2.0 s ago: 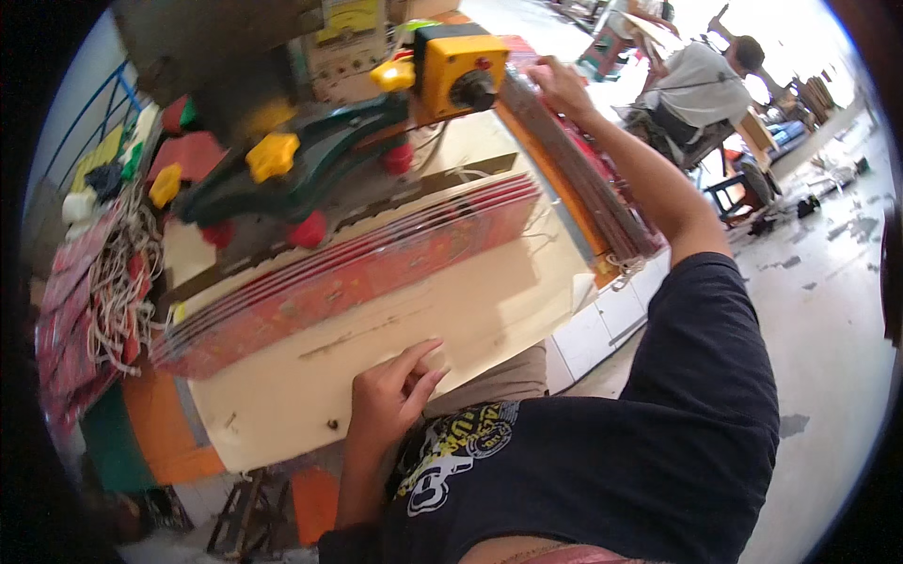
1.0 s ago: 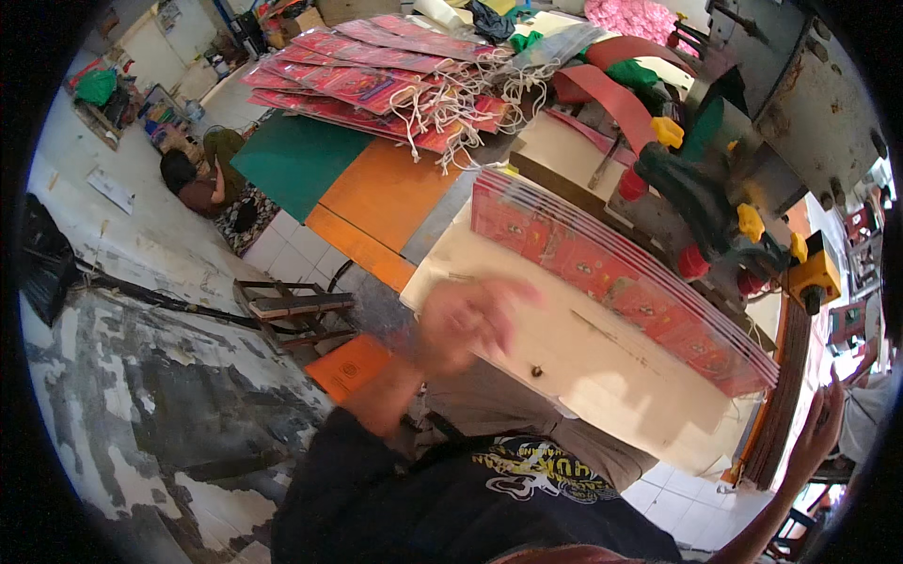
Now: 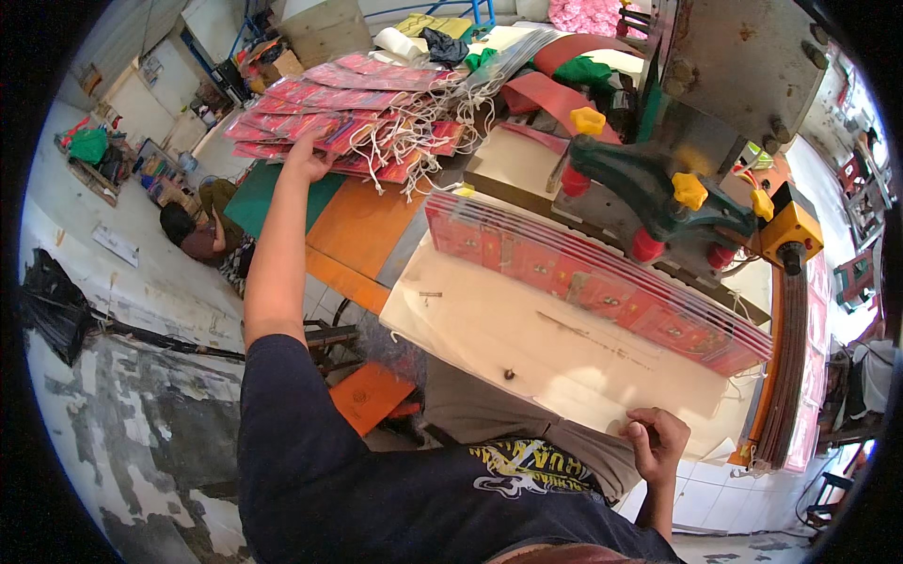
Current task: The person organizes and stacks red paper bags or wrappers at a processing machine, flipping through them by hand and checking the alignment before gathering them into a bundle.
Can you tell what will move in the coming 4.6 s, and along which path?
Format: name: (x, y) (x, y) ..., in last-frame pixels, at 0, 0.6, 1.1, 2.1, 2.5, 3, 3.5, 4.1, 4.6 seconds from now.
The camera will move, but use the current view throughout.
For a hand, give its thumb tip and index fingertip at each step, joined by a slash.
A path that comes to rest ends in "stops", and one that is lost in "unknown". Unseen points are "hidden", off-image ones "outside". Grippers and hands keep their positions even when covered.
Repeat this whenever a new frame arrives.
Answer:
bundle of long red packets with strings: (308, 130) (307, 128) (303, 129) (293, 188) (272, 171) (253, 194) (499, 336) (561, 380) (542, 327)
left hand: (325, 127)/(326, 127) (328, 125)/(326, 127) (314, 127)/(313, 127) (279, 192)/(290, 188) (255, 173)/(269, 173) (227, 207)/(230, 189) (342, 309)/(370, 266) (458, 319)/(479, 302) (529, 343)/(577, 329)
right hand: (631, 424)/(633, 420) (630, 423)/(633, 419) (635, 422)/(636, 419) (630, 425)/(633, 418) (628, 426)/(631, 418) (621, 429)/(626, 417) (602, 457)/(587, 347) (600, 494)/(614, 403) (634, 440)/(659, 399)

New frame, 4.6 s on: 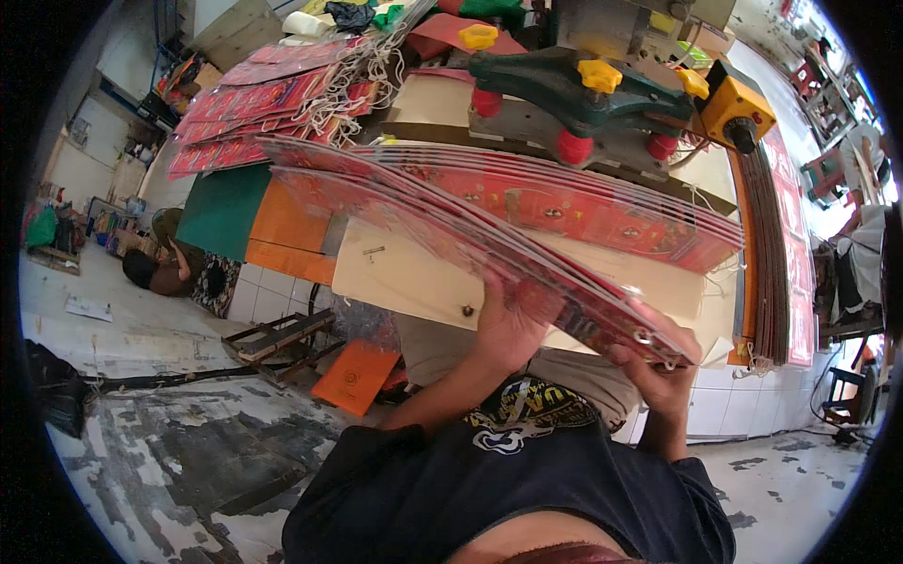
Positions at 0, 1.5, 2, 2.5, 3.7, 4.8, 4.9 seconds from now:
bundle of long red packets with strings: (487, 254) (576, 259) (572, 262) (579, 262) (618, 248) (576, 250) (577, 251)
left hand: (479, 274)/(526, 249) (429, 244)/(404, 183) (422, 252)/(384, 173) (414, 248)/(389, 177) (338, 216)/(313, 183) (308, 243)/(311, 235) (307, 246)/(310, 238)
right hand: (614, 354)/(629, 305) (695, 357)/(703, 289) (697, 374)/(703, 303) (712, 375)/(703, 288) (745, 301)/(774, 290) (716, 298)/(716, 287) (714, 300)/(714, 290)

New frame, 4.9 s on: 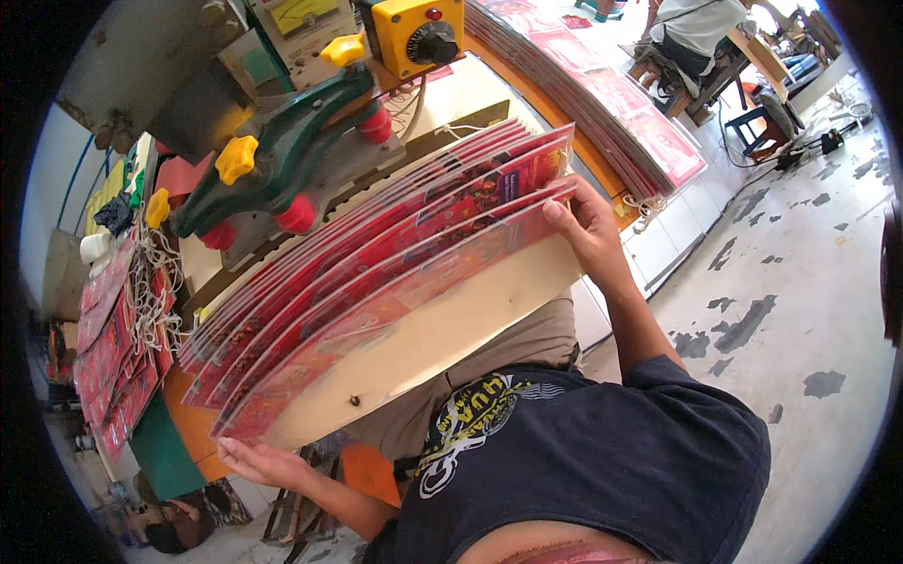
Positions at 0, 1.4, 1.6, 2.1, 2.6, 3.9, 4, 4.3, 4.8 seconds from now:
bundle of long red packets with strings: (388, 282) (347, 307) (341, 306) (384, 271) (409, 288) (403, 281) (405, 280) (401, 291) (368, 326)
left hand: (225, 444)/(224, 433) (224, 411)/(216, 403) (231, 394)/(214, 390) (223, 404)/(213, 395) (220, 438)/(233, 413) (256, 405)/(223, 400) (258, 403)/(227, 397) (264, 408)/(241, 402) (266, 406)/(242, 415)
right hand: (549, 208)/(545, 195) (572, 185)/(572, 176) (570, 177)/(567, 168) (557, 182)/(574, 162) (562, 211)/(572, 180) (570, 212)/(590, 184) (573, 208)/(591, 179) (566, 220)/(565, 192) (589, 203)/(593, 185)

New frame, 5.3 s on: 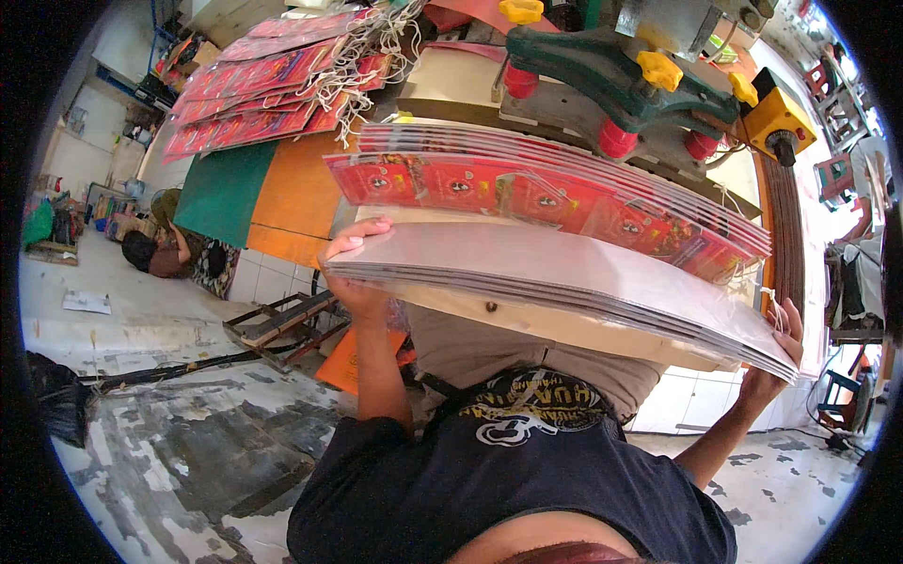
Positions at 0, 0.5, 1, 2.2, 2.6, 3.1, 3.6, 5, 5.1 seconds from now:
bundle of long red packets with strings: (564, 278) (572, 245) (581, 230) (591, 340) (528, 438) (613, 279) (603, 233) (590, 239) (593, 236)
left hand: (382, 256)/(352, 241) (340, 223)/(308, 198) (343, 207)/(316, 187) (248, 217)/(300, 218) (280, 214)/(342, 237) (281, 197)/(329, 172) (371, 194)/(343, 152) (382, 200)/(363, 165) (386, 201)/(366, 165)
right hand: (771, 340)/(780, 331) (727, 331)/(749, 311) (698, 289)/(740, 262) (743, 389)/(740, 345) (729, 397)/(718, 347) (768, 324)/(760, 297) (722, 287)/(760, 261) (720, 287)/(741, 253) (723, 285)/(744, 251)

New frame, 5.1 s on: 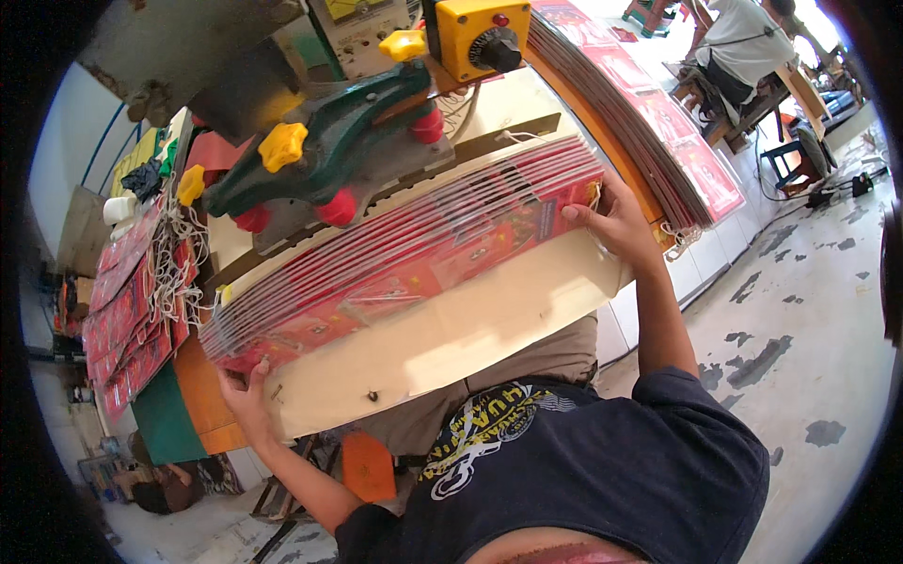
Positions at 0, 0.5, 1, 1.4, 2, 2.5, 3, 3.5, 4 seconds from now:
bundle of long red packets with strings: (412, 275) (409, 263) (401, 264) (409, 257) (407, 267) (397, 277) (384, 287) (380, 287) (381, 280)
left hand: (261, 361)/(231, 342) (258, 359)/(240, 344) (259, 361)/(241, 346) (261, 356)/(242, 340) (265, 362)/(245, 347) (256, 370)/(230, 342) (242, 362)/(231, 331) (215, 365)/(216, 337) (123, 353)/(145, 345)
right hand: (567, 212)/(570, 161) (639, 255)/(648, 213) (517, 507)/(558, 464) (503, 538)/(564, 497) (473, 487)/(495, 480) (604, 219)/(634, 176) (592, 192)/(600, 159) (600, 183)/(593, 160) (629, 187)/(620, 156)

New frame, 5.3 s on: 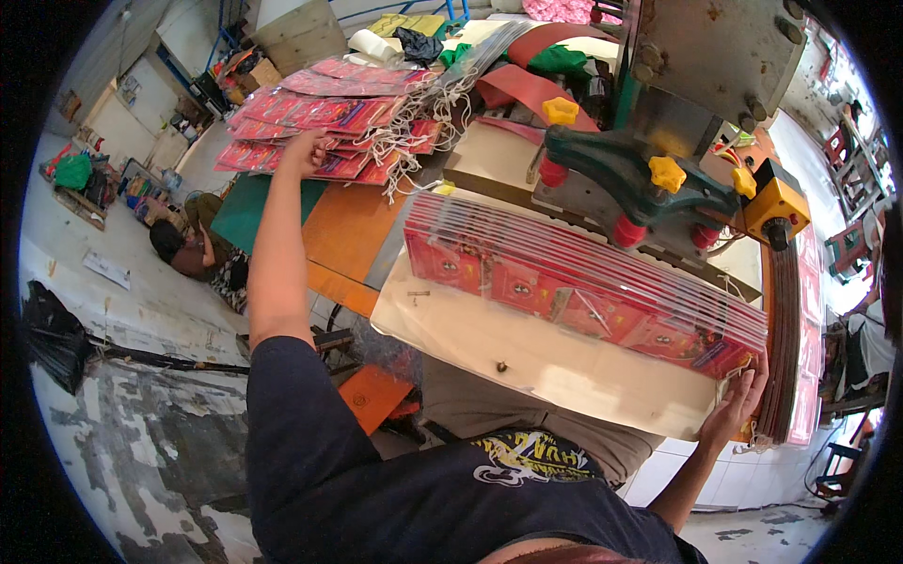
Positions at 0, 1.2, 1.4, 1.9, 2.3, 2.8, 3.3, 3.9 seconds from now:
bundle of long red packets with strings: (310, 116) (296, 107) (308, 104) (314, 94) (308, 96) (309, 95) (311, 105) (282, 138)
left hand: (320, 130)/(325, 139) (311, 105)/(314, 111) (322, 98)/(326, 107) (338, 92)/(334, 105) (334, 93)/(338, 99) (348, 91)/(333, 88) (358, 99)/(350, 97) (287, 156)/(294, 149)

